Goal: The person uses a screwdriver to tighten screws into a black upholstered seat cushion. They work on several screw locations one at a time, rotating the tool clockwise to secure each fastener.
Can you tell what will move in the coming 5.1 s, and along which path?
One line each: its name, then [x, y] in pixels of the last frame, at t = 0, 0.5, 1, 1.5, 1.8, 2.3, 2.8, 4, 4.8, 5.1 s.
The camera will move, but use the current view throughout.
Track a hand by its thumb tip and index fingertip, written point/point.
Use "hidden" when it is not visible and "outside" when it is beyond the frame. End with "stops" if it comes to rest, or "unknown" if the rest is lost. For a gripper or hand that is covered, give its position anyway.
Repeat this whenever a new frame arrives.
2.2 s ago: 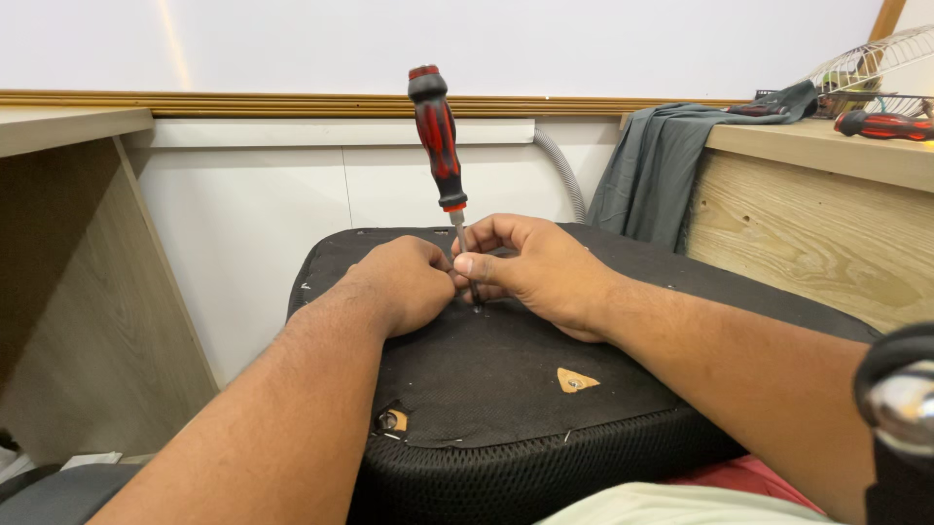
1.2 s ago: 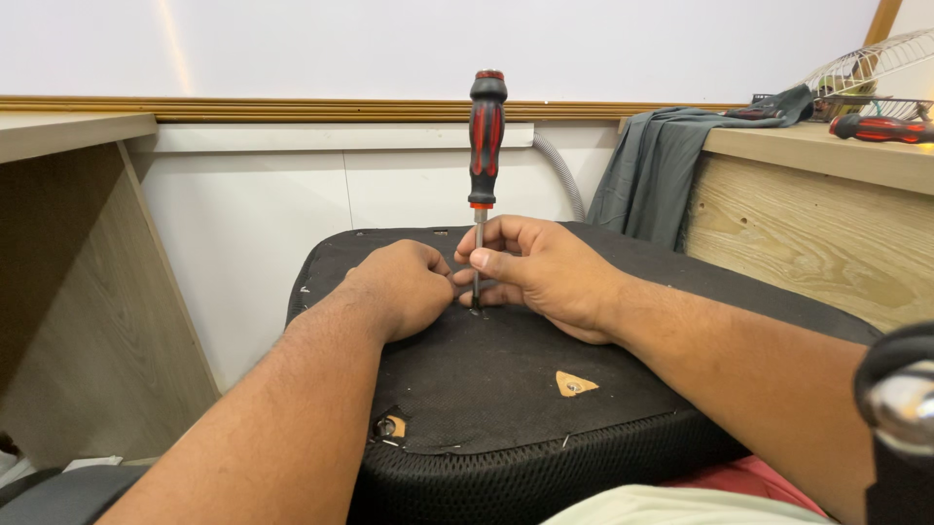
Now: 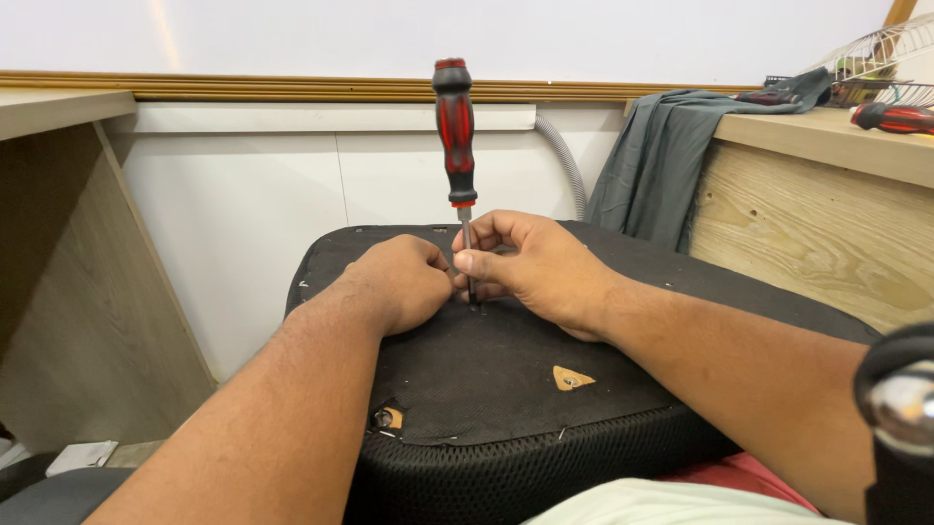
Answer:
red and black screwdriver: [460, 171] [484, 175] [468, 172] [477, 172] [475, 171] [478, 167] [476, 171] stops

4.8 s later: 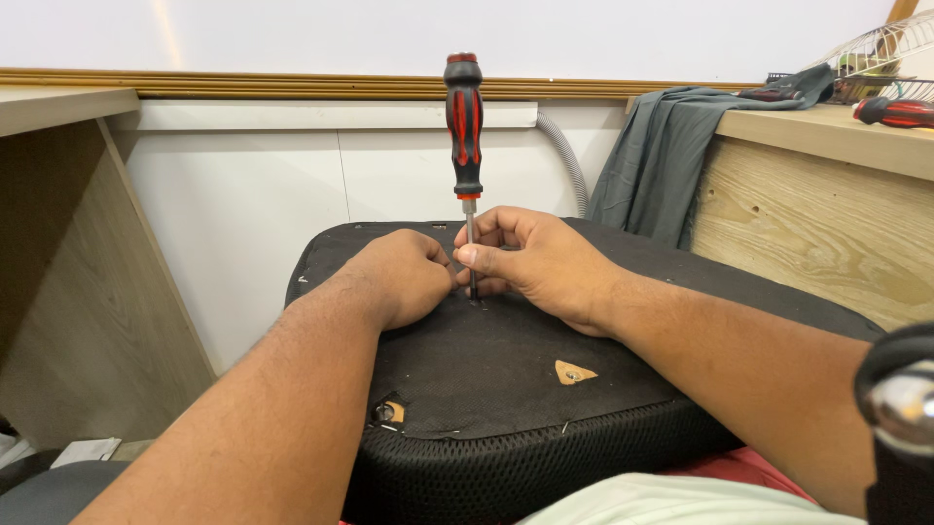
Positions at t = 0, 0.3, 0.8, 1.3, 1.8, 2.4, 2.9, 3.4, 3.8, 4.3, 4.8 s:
red and black screwdriver: [467, 165] [473, 165] [485, 166] [475, 164] [470, 164] [484, 168] [475, 167] [473, 163] [481, 168] [492, 166] [494, 169]

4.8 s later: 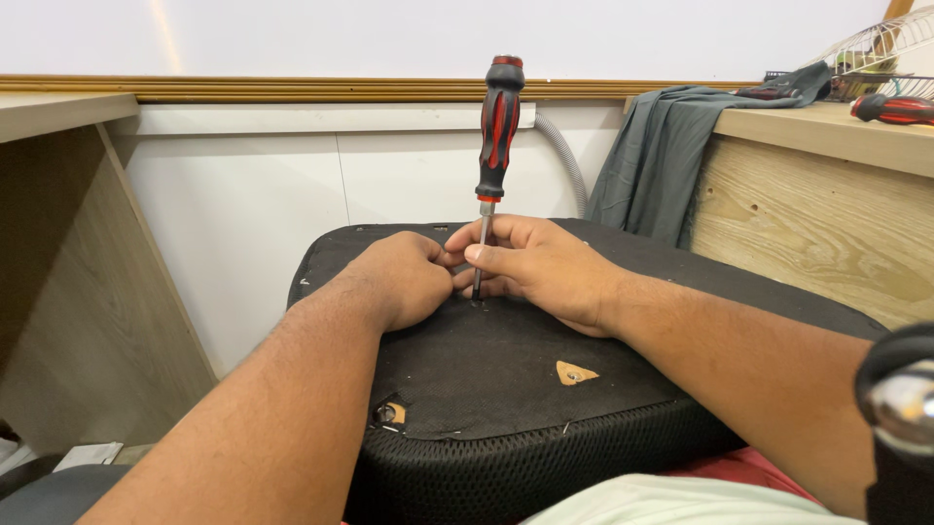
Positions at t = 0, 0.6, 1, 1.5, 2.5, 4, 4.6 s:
red and black screwdriver: [492, 168] [478, 167] [472, 167] [474, 168] [477, 168] stops
left hand: [441, 280]/[441, 268] [446, 281]/[446, 276] [446, 279]/[443, 272] [441, 283]/[445, 286] stops

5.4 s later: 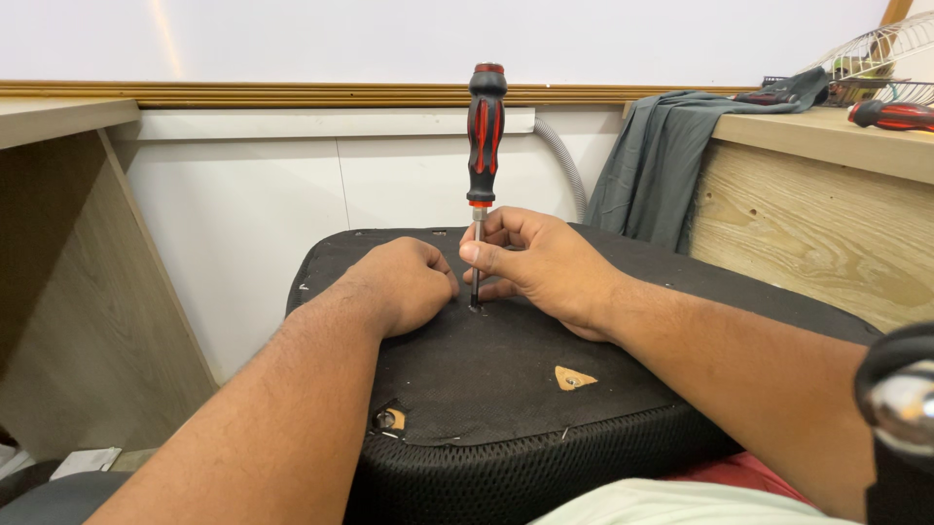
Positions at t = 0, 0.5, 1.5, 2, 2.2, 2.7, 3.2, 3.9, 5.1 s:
red and black screwdriver: [482, 174] [479, 173] [478, 172] [477, 172] [473, 172] [478, 172] [502, 173] [484, 175] [594, 139]
black upholstered seat cushion: [540, 356] [540, 356] [540, 356] [540, 356] [540, 356] [540, 356] [540, 356] [540, 356] [516, 334]
left hand: [443, 290]/[446, 292] [440, 291]/[444, 288] [454, 275]/[438, 289] [455, 280]/[440, 287] [461, 272]/[441, 274] [445, 287]/[443, 286] [469, 274]/[454, 276] [469, 276]/[453, 298] [450, 286]/[441, 275]
right hand: [468, 248]/[464, 249] [473, 242]/[460, 246] [468, 253]/[453, 250] [466, 261]/[465, 258] [466, 254]/[444, 248] [469, 260]/[467, 255] [473, 251]/[451, 247] [471, 248]/[455, 247] [557, 181]/[559, 189]

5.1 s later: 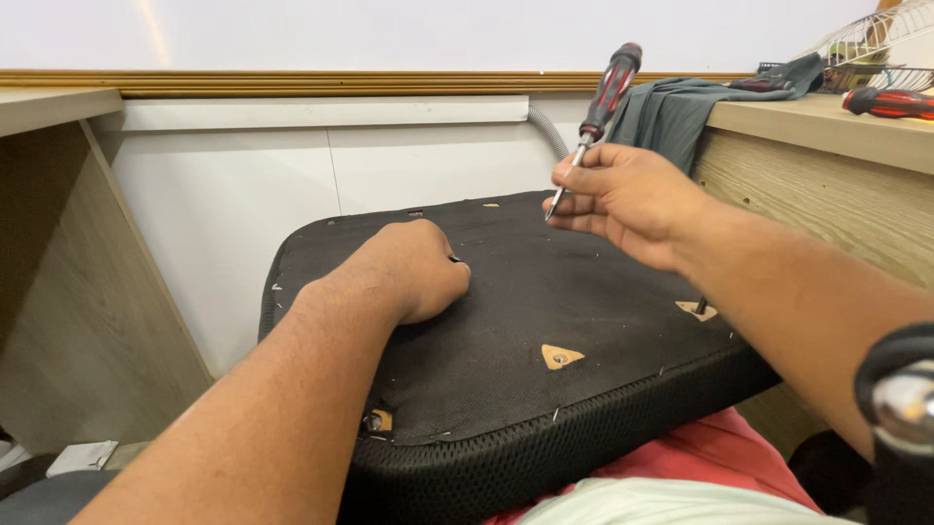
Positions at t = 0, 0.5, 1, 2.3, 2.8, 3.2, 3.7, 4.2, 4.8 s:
red and black screwdriver: [595, 124] [674, 127] [655, 151] [588, 161] [591, 160] [595, 147] [608, 148] [596, 162] [600, 153]
black upholstered seat cushion: [518, 324] [473, 323] [466, 327] [439, 333] stops
dark metal screw: [702, 305] [702, 305] [702, 305] hidden [586, 330] [586, 329] [580, 319] stops
left hand: [451, 276]/[440, 264] [563, 264]/[549, 257] [538, 260]/[542, 251] [605, 337]/[584, 340] [598, 317]/[587, 322] [596, 317]/[582, 324] [571, 289]/[570, 298] [543, 284]/[548, 295] [554, 275]/[542, 300]
right hand: [558, 168]/[560, 176] [614, 165]/[610, 172] [567, 182]/[562, 182] [582, 211]/[554, 203] [589, 217]/[549, 211] [591, 223]/[562, 217] [590, 229]/[575, 224] [577, 244]/[571, 230] [569, 258]/[560, 237]

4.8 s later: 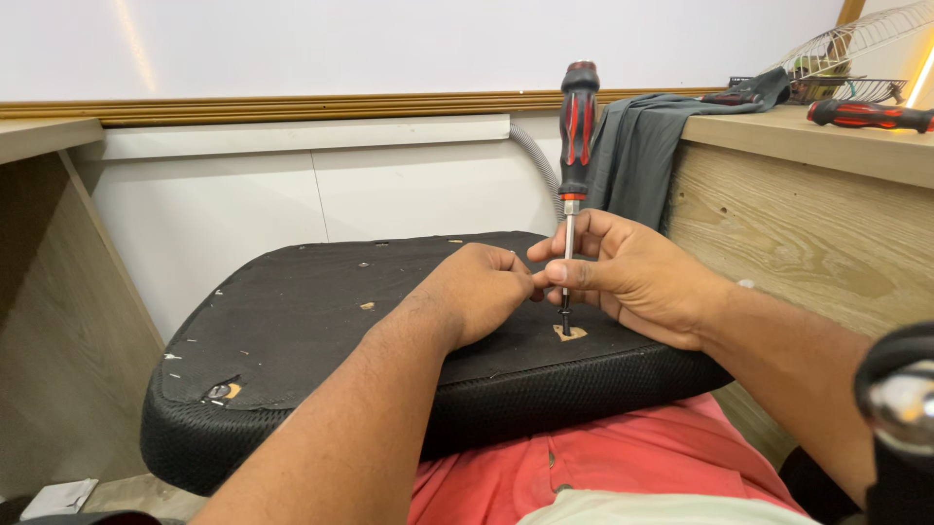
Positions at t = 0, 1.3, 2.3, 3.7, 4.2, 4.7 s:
red and black screwdriver: [574, 175] [573, 171] [582, 176] [594, 175] [578, 178] [579, 178]
left hand: [539, 282]/[529, 306] [530, 281]/[531, 296] [537, 286]/[539, 298] [590, 317]/[565, 322] [576, 320]/[570, 315] [574, 326]/[564, 320]
right hand: [551, 267]/[543, 248] [562, 252]/[554, 254] [577, 250]/[550, 229] [580, 236]/[558, 229] [582, 246]/[563, 234] [569, 242]/[552, 244]

